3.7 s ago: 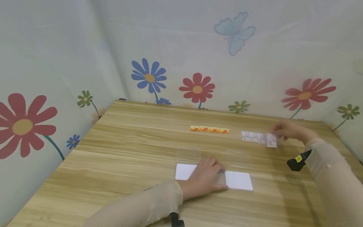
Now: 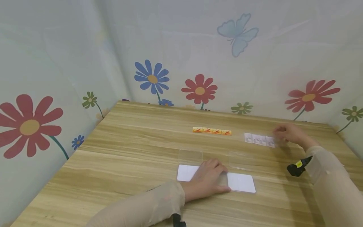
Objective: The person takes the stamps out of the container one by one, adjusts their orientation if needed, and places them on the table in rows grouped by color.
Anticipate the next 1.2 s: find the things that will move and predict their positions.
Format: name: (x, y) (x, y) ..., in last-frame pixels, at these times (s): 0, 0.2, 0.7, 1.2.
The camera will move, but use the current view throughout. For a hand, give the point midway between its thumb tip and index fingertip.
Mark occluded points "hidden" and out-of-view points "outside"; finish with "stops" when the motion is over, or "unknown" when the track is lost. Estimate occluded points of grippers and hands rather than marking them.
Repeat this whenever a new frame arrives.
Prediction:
left hand: (224, 179) (224, 179) (225, 179) (220, 166)

